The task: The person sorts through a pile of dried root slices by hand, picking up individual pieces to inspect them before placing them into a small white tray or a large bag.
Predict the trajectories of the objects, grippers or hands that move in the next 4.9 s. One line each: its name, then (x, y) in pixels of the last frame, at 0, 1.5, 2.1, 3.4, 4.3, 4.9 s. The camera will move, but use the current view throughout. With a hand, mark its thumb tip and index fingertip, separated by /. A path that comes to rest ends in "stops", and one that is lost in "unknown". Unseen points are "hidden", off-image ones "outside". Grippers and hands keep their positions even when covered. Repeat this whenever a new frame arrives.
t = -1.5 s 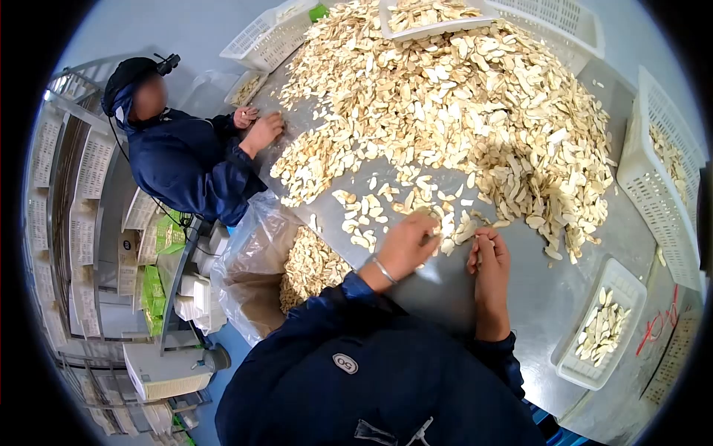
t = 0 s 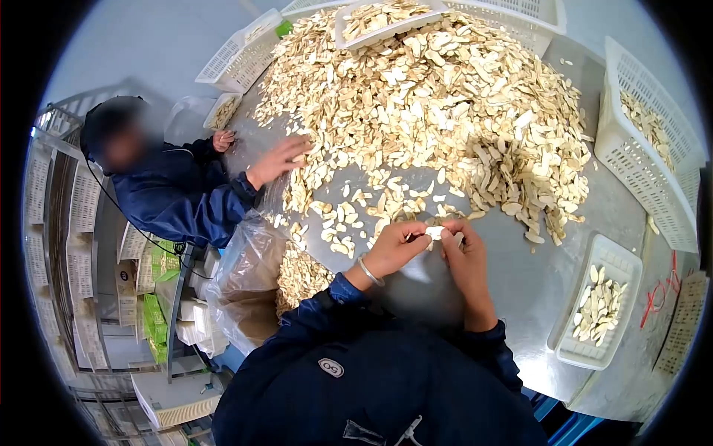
small stack of dried root slices: hidden (442, 251) (440, 254) (450, 251) (484, 235) (454, 241)
few pale dried root slices: (435, 233) (429, 235) (421, 252) (421, 255) (444, 221) (434, 225)
left hand: (429, 238)/(427, 243) (426, 240)/(430, 238) (421, 237)/(426, 238) (424, 241)/(429, 235) (449, 226)/(447, 213) (429, 214)/(436, 214)
right hand: (444, 232)/(442, 228) (433, 243)/(436, 232) (429, 248)/(431, 236) (433, 243)/(432, 246) (471, 223)/(466, 221) (442, 235)/(444, 232)

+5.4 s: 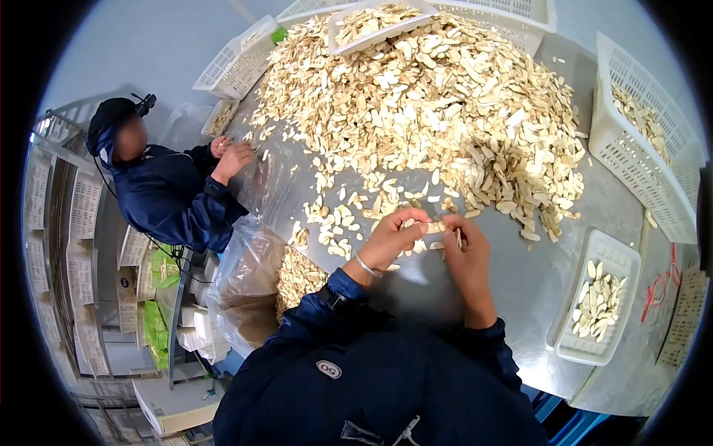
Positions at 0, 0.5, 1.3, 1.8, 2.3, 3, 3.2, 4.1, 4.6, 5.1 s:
small stack of dried root slices: (460, 239) (459, 238) (445, 246) (460, 239) (449, 242) (453, 240) (454, 240) (440, 247) stops
few pale dried root slices: (433, 227) (428, 222) (423, 227) (420, 226) (422, 230) (406, 242) (407, 241) (417, 237) stops
left hand: (424, 227)/(428, 222) (422, 225)/(423, 220) (422, 227)/(425, 215) (423, 228)/(425, 218) (420, 226)/(426, 219) (408, 230)/(422, 226) (408, 228)/(422, 228) (419, 239)/(422, 240) stops
right hand: (444, 231)/(446, 222) (443, 232)/(445, 226) (435, 237)/(438, 229) (445, 231)/(450, 221) (429, 240)/(431, 237) (436, 235)/(437, 232) (441, 232)/(440, 231) (426, 243)/(426, 242) stops

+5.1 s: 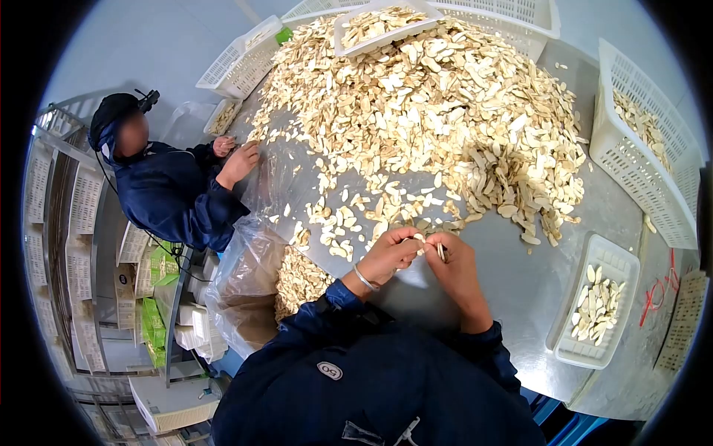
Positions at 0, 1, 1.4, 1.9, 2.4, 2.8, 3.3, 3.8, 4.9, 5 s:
small stack of dried root slices: (441, 252) (440, 252) (440, 252) (438, 261) (461, 250) (627, 289) hidden hidden hidden hidden
few pale dried root slices: (419, 240) (418, 240) (418, 240) (400, 239) (380, 221) hidden hidden hidden hidden hidden
loose batch of dried root slices: (365, 215) (365, 215) (365, 215) (365, 215) (365, 215) (365, 215) (365, 215) (365, 215) (395, 209) (387, 213)
left hand: (419, 243)/(422, 243) (420, 243)/(421, 244) (418, 247)/(424, 240) (400, 223)/(413, 225) (374, 222)/(377, 216) (364, 222)/(370, 212) (350, 227)/(353, 221) (344, 257)/(344, 249) (361, 257)/(360, 241) (358, 261)/(357, 247)
right hand: (428, 247)/(430, 243) (427, 248)/(430, 243) (427, 247)/(429, 243) (440, 234)/(424, 242) (479, 222)/(454, 227) (649, 282)/(640, 261) (538, 241)/(550, 225) (434, 255)/(440, 236) (422, 227)/(422, 210) (434, 221)/(432, 201)

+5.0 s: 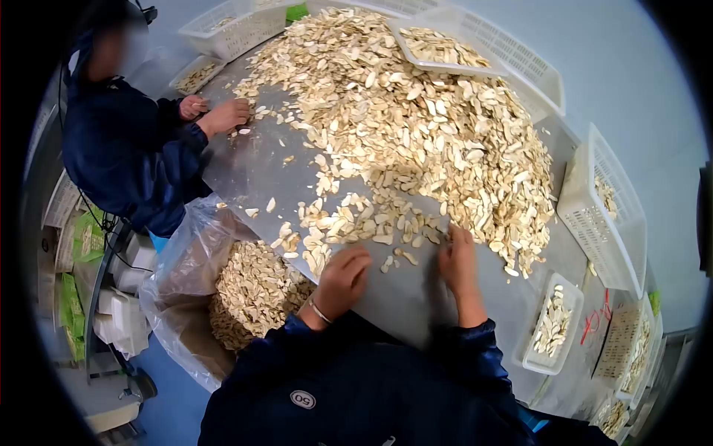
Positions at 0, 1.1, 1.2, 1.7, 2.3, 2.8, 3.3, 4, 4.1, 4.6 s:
loose batch of dried root slices: (368, 222) (368, 222) (368, 222) (368, 222) (368, 222) (354, 228) (320, 234) (242, 226) (230, 232) hidden
handful of dried root slices: hidden hidden hidden (353, 281) (344, 285) (352, 298) (359, 310) (259, 289) (258, 295) hidden
left hand: (371, 279)/(376, 264) (384, 296)/(390, 286) (377, 298)/(382, 286) (333, 260)/(355, 256) (328, 256)/(350, 257) (353, 280)/(363, 272) (373, 293)/(389, 284) (259, 271)/(265, 256) (252, 274)/(256, 263) (356, 269)/(368, 268)
right hand: (445, 248)/(447, 229) (394, 235)/(398, 230) (391, 235)/(395, 231) (365, 248)/(372, 243) (375, 238)/(369, 233) (370, 219)/(362, 200) (405, 248)/(417, 221) (249, 241)/(246, 215) (235, 251)/(231, 226) (455, 181)/(463, 166)

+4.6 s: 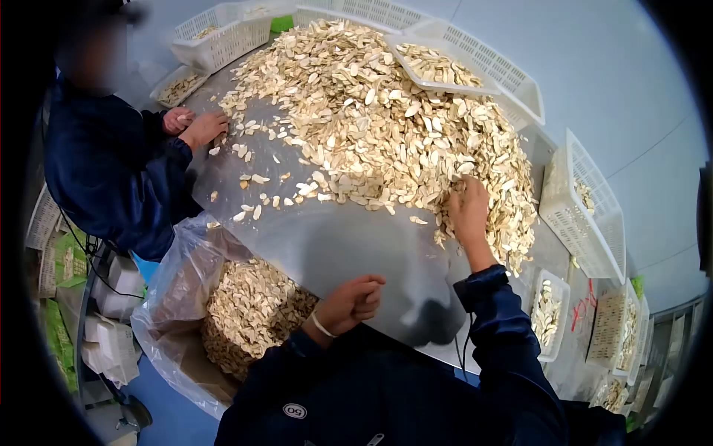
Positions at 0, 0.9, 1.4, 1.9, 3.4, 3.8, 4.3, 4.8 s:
handful of dried root slices: hidden hidden hidden hidden (394, 309) (383, 307) (368, 305) (372, 302)
left hand: (371, 284)/(382, 282) (408, 288)/(418, 291) (409, 287)/(418, 291) (408, 288)/(418, 293) (411, 295)/(425, 289) (351, 266)/(357, 257) (373, 279)/(390, 279) (376, 287)/(390, 288)
right hand: (453, 194)/(460, 179) (439, 236)/(438, 233) (408, 238)/(413, 235) (458, 153)/(448, 157) (403, 232)/(400, 227) (391, 243)/(388, 239) (386, 259)/(387, 256) (393, 220)/(390, 209)

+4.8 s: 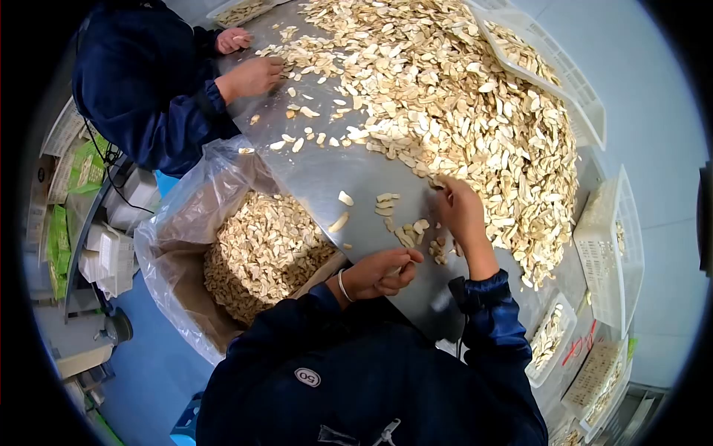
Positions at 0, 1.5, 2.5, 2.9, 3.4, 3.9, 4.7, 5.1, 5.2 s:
handful of dried root slices: (396, 271) (398, 267) (398, 269) (396, 271) (394, 265) (399, 270) (397, 291) (401, 268) (390, 250)
left hand: (405, 256)/(419, 261) (409, 239)/(425, 239) (411, 251)/(424, 255) (413, 252)/(417, 268) (404, 238)/(423, 242) (412, 253)/(420, 265) (419, 278)/(435, 278) (416, 249)/(424, 244) (406, 231)/(415, 225)
right hand: (441, 192)/(441, 179) (444, 217)/(439, 212) (425, 204)/(423, 199) (384, 207)/(385, 204) (427, 218)/(429, 213) (470, 261)/(476, 246) (471, 244)/(475, 232) (458, 236)/(464, 234) (458, 236)/(465, 235)

